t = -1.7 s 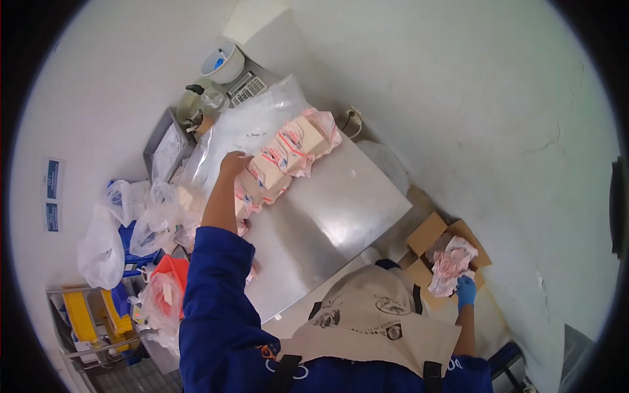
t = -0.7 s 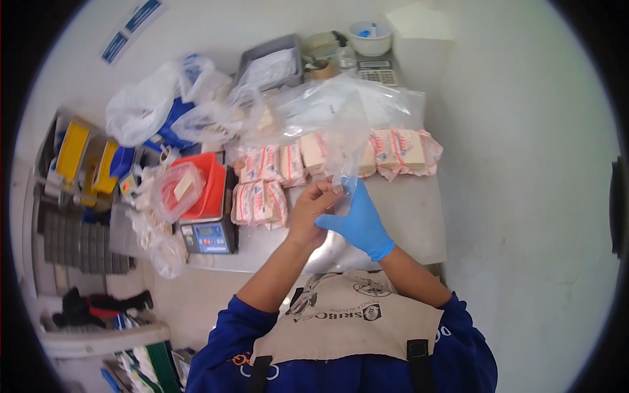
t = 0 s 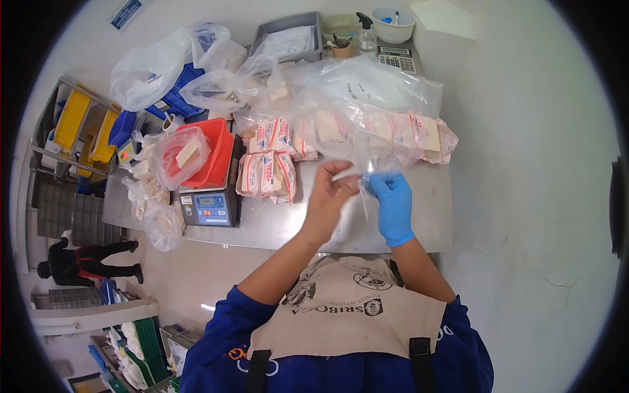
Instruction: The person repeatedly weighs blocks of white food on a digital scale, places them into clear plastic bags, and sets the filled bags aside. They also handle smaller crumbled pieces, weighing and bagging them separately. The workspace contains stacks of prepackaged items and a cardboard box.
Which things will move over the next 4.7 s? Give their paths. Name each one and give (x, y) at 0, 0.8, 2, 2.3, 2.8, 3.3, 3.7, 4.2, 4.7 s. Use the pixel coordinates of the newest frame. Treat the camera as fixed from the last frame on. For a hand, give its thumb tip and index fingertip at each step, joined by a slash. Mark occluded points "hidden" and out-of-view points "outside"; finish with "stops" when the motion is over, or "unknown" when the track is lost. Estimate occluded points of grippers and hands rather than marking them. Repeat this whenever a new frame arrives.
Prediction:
clear plastic bag: (359, 152) (362, 192) (363, 204) (353, 179) (348, 163) (277, 137) (286, 138) (286, 138) (279, 143)
cream-colored yeast block: (427, 136) (427, 136) (427, 136) (427, 136) (427, 136) (427, 136) (422, 146) (411, 231) (400, 213)
red-and-white yeast wrapper: (432, 139) (432, 139) (432, 139) (432, 139) (432, 139) (432, 139) (425, 150) (418, 229) (399, 212)
left hand: (351, 178)/(348, 169) (340, 217)/(340, 209) (360, 227)/(346, 176) (314, 206)/(317, 192) (297, 218)/(297, 170) (264, 169)/(259, 146) (351, 202)/(351, 175) (417, 221)/(418, 208) (275, 176)/(273, 162)
right hand: (373, 180)/(369, 179) (349, 212)/(355, 220) (371, 185)/(383, 190) (409, 162)/(416, 167) (326, 197)/(314, 161) (368, 136)/(376, 121) (436, 158)/(438, 157) (427, 242)/(427, 229) (419, 202)/(399, 187)

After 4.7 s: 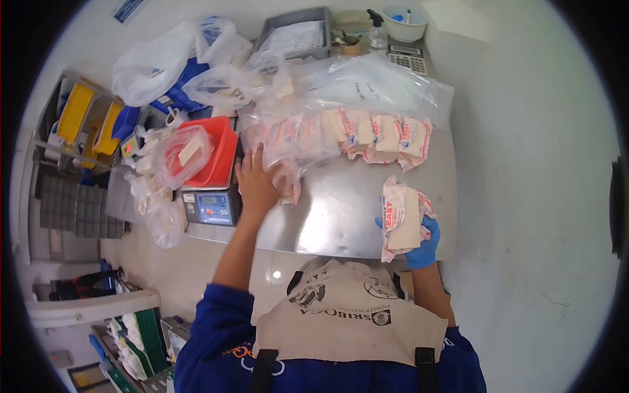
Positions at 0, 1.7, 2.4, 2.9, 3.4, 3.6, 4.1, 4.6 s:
clear plastic bag: (283, 145) (360, 154) (282, 82) stops
cream-colored yeast block: (404, 219) (345, 195) (299, 84) hidden hidden hidden hidden (297, 85)
red-and-white yeast wrapper: (403, 218) (484, 133) (464, 308) (412, 328) (412, 328) (412, 328) hidden hidden
clear plastic bag: hidden hidden hidden (396, 85) (382, 88) (388, 95) (334, 133) (265, 261)
left hand: (279, 178)/(277, 164) (347, 108)/(345, 89) (248, 81)/(241, 76) (341, 80)/(341, 70) (345, 89)/(338, 83) (350, 75)/(346, 72) (241, 132)/(234, 135) (208, 280)/(204, 280)
right hand: (423, 210)/(404, 194) (518, 168)/(514, 141) (466, 318)/(467, 309) (406, 350)/(399, 348) (399, 361)/(398, 360) (433, 351)/(433, 351) (411, 153)/(396, 142) (307, 209)/(299, 208)

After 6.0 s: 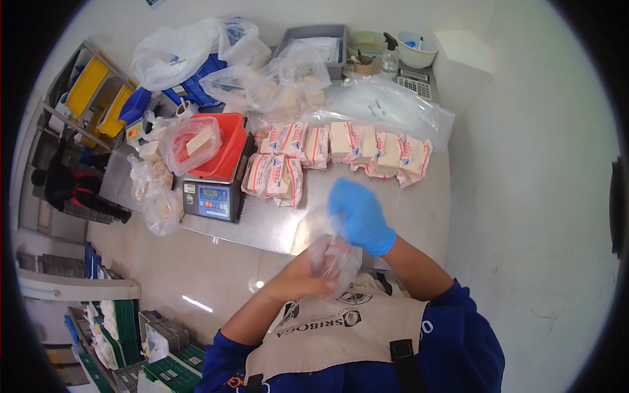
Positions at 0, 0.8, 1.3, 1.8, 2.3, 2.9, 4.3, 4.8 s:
clear plastic bag: (334, 251) (235, 237) (259, 229) (313, 211) (293, 217) (311, 226) (335, 78) (324, 81)
crumbled yeast block: (286, 181) (291, 176) (353, 214) (395, 220) (349, 222) (314, 218) (348, 92) hidden
red-and-white yeast wrapper: (285, 181) (291, 177) (351, 214) (394, 219) (346, 222) (318, 215) (477, 262) (416, 343)
left hand: (330, 273)/(333, 240) (213, 279)/(215, 265) (294, 246)/(293, 223) (330, 235)/(349, 222) (296, 254)/(284, 216) (325, 245)/(298, 202) (302, 57)/(305, 55) (304, 102)/(299, 92)
right hand: (335, 206)/(342, 202) (308, 180)/(311, 185) (371, 217)/(367, 216) (414, 229)/(402, 214) (371, 226)/(354, 217) (327, 211)/(317, 208) (486, 289)/(488, 277) (407, 364)/(404, 361)

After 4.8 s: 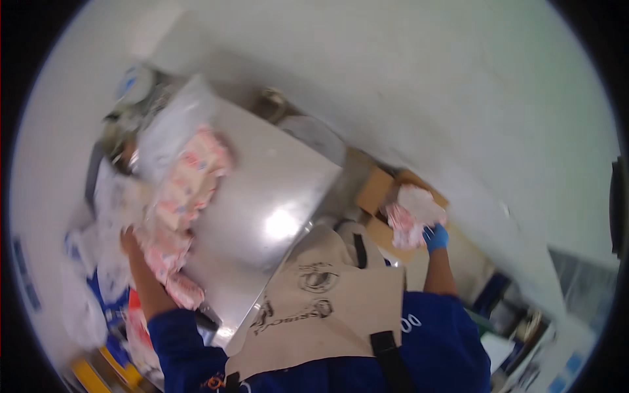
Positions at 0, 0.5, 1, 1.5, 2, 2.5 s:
red-and-white yeast wrapper: (420, 207) (409, 222) (409, 222) hidden hidden hidden
clear plastic bag: hidden (176, 125) (159, 145) (179, 329) (237, 325) (231, 315)
left hand: (138, 223)/(130, 222) (162, 158)/(159, 162) (119, 169)/(118, 168) outside (240, 353)/(233, 359) (229, 347)/(227, 338)
right hand: (440, 223)/(435, 222) (430, 233)/(429, 232) (418, 152)/(416, 146) (196, 234)/(192, 241) (206, 284)/(210, 282) (217, 278)/(222, 272)

